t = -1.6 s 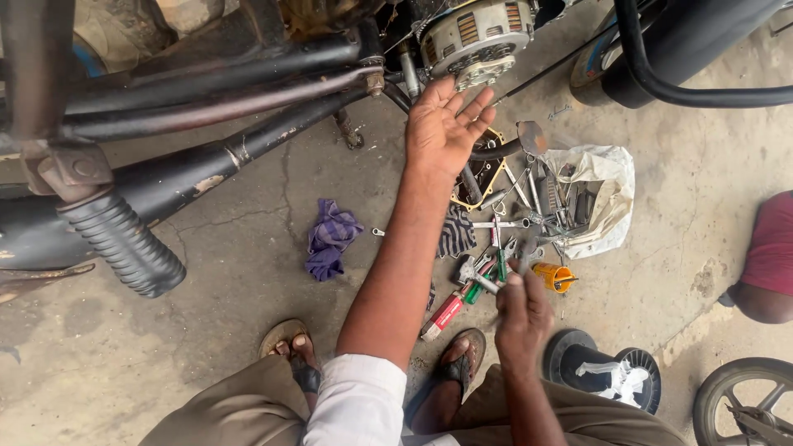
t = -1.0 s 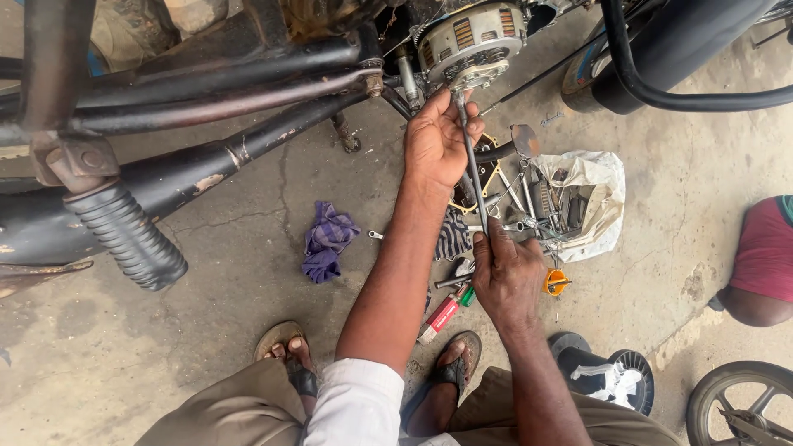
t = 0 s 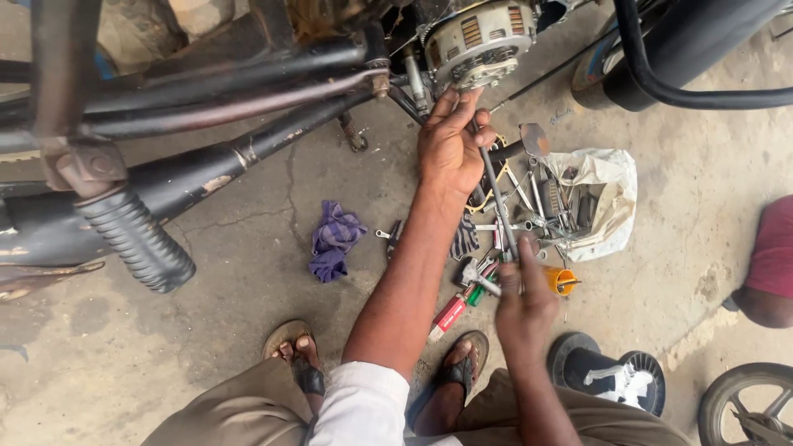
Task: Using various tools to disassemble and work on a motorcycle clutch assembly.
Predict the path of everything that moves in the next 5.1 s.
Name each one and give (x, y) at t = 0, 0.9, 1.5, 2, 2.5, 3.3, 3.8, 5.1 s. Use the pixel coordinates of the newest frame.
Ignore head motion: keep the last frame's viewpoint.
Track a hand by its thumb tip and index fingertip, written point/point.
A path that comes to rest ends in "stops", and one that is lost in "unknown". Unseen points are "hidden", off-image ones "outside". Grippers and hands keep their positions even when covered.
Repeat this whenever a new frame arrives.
T-handle socket wrench: (496, 196) (486, 198) (502, 204) (586, 304) (470, 345) (453, 334) stops
green-handled flat screwdriver: (509, 263) (509, 263) (509, 263) (509, 263) (509, 263) (544, 249) (510, 108) (522, 100)
left hand: (462, 94)/(462, 80) (472, 106)/(472, 89) (478, 102)/(482, 94) (462, 109)/(461, 92) (465, 119)/(467, 106) (465, 123)/(472, 115) (467, 135)/(460, 107) (478, 134)/(473, 114)
right hand: (509, 262)/(511, 250) (504, 270)/(501, 264) (528, 279)/(524, 268) (624, 322)/(614, 320) (467, 318)/(473, 317) (527, 275)/(522, 260) (498, 138)/(503, 111) (490, 133)/(493, 118)

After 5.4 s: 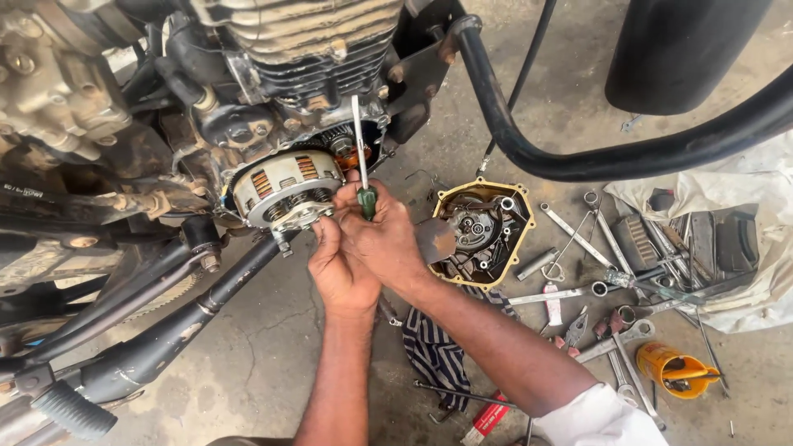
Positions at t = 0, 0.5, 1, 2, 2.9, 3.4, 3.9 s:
T-handle socket wrench: (483, 399) (483, 399) (483, 399) (483, 399) (483, 399) (483, 399) (523, 428)
green-handled flat screwdriver: (363, 164) (355, 168) (362, 165) (351, 175) (388, 262) (588, 335) (598, 346)
left hand: (320, 221)/(332, 194) (322, 226)/(315, 193) (316, 223)/(312, 191) (306, 235)/(304, 207) (311, 216)/(315, 219) unknown
right hand: (344, 213)/(341, 200) (342, 218)/(340, 200) (341, 219)/(337, 202) (341, 222)/(330, 196) (386, 310)/(392, 279) (571, 361)/(591, 349) (545, 406)/(560, 404)

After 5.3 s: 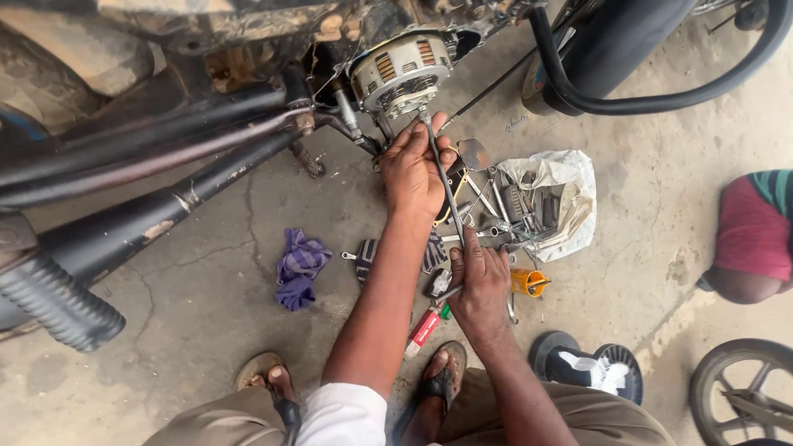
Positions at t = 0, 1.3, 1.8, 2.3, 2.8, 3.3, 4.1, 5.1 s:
T-handle socket wrench: (451, 204) (461, 204) (459, 192) (465, 199) (456, 187) (459, 193) (456, 184) (472, 194)
left hand: (417, 125)/(429, 117) (474, 157)/(453, 171) (466, 180)/(472, 181) (472, 180)/(470, 182) (466, 172)/(468, 174) (465, 167)/(466, 167) (463, 153)/(467, 155) (455, 125)/(453, 99)
right hand: (455, 252)/(468, 225) (494, 276)/(544, 267) (512, 260)/(494, 263) (510, 253)/(481, 266) (503, 262)/(475, 278) (482, 263)/(492, 261) (496, 250)/(483, 265) (492, 268)/(495, 255)

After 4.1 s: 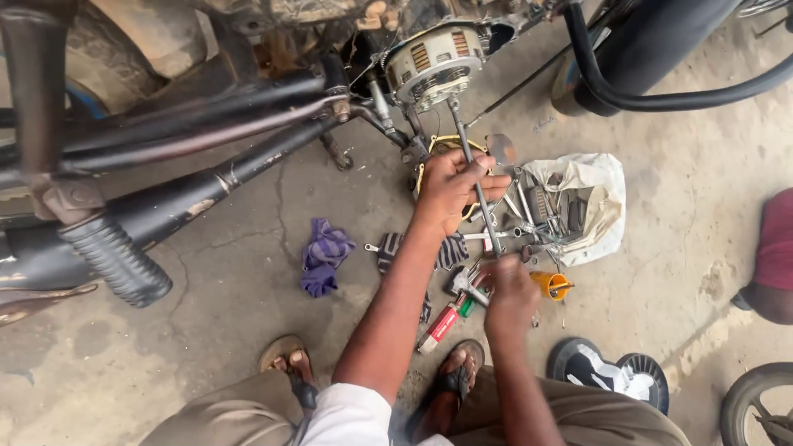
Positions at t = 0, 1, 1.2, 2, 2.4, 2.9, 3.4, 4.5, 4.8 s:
T-handle socket wrench: (478, 188) (493, 198) (495, 197) (500, 198) (500, 195) (489, 198) (502, 199) (502, 197) (499, 193)
left hand: (487, 159)/(490, 162) (480, 131)/(479, 106) (479, 128)/(483, 105) (472, 127)/(486, 104) (472, 128)/(485, 105) (480, 159)/(497, 153) (491, 167)/(502, 162) (503, 174)/(510, 178) (501, 175)/(505, 177)
right hand: (515, 257)/(500, 270) (509, 273)/(513, 260) (509, 273)/(519, 265) (520, 276)/(529, 258) (520, 271)/(531, 257) (522, 278)/(521, 274) (535, 280)/(522, 282) (509, 279)/(545, 266) (513, 278)/(542, 254)

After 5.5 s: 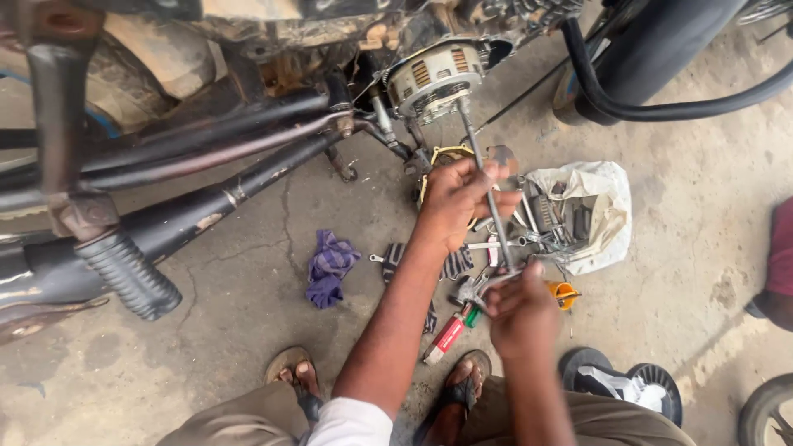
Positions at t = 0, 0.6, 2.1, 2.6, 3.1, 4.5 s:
T-handle socket wrench: (489, 198) (459, 202) (454, 199) (459, 218) (462, 216) (469, 206)
left hand: (492, 161)/(497, 160) (440, 142)/(439, 123) (439, 131)/(424, 107) (442, 136)/(423, 111) (445, 134)/(431, 109) (451, 134)/(436, 113)
right hand: (526, 269)/(509, 271) (490, 276)/(492, 268) (492, 268)/(476, 284) (476, 279)/(490, 273) (477, 282)/(492, 272) (503, 267)/(487, 273)

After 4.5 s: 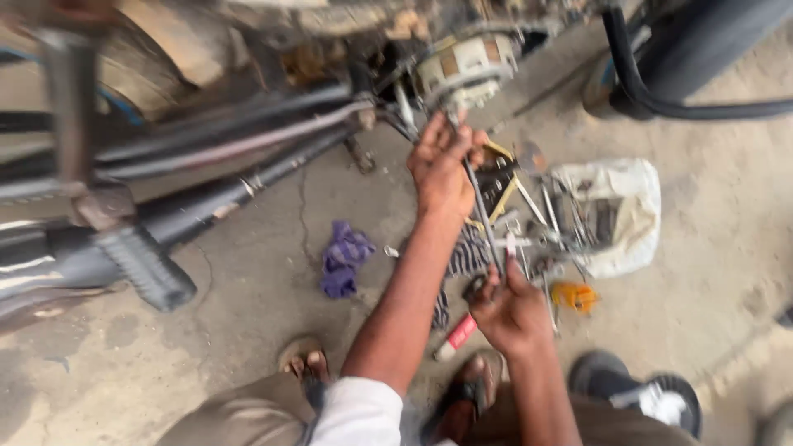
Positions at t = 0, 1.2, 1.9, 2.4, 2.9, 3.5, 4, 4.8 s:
T-handle socket wrench: (480, 204) (507, 197) (507, 203) (506, 198) (506, 200) (499, 214) (471, 205) (469, 211)
left hand: (463, 130)/(448, 109) (481, 115)/(489, 102) (490, 127)/(497, 121) (493, 127)/(500, 122) (490, 124)/(495, 116) (484, 133)/(492, 120) (442, 131)/(451, 124) (443, 131)/(450, 120)
right hand: (513, 267)/(497, 273) (543, 271)/(528, 258) (526, 279)/(527, 275) (522, 282)/(528, 281) (549, 269)/(523, 279) (524, 275)/(505, 273) (490, 275)/(495, 264) (500, 276)/(491, 271)

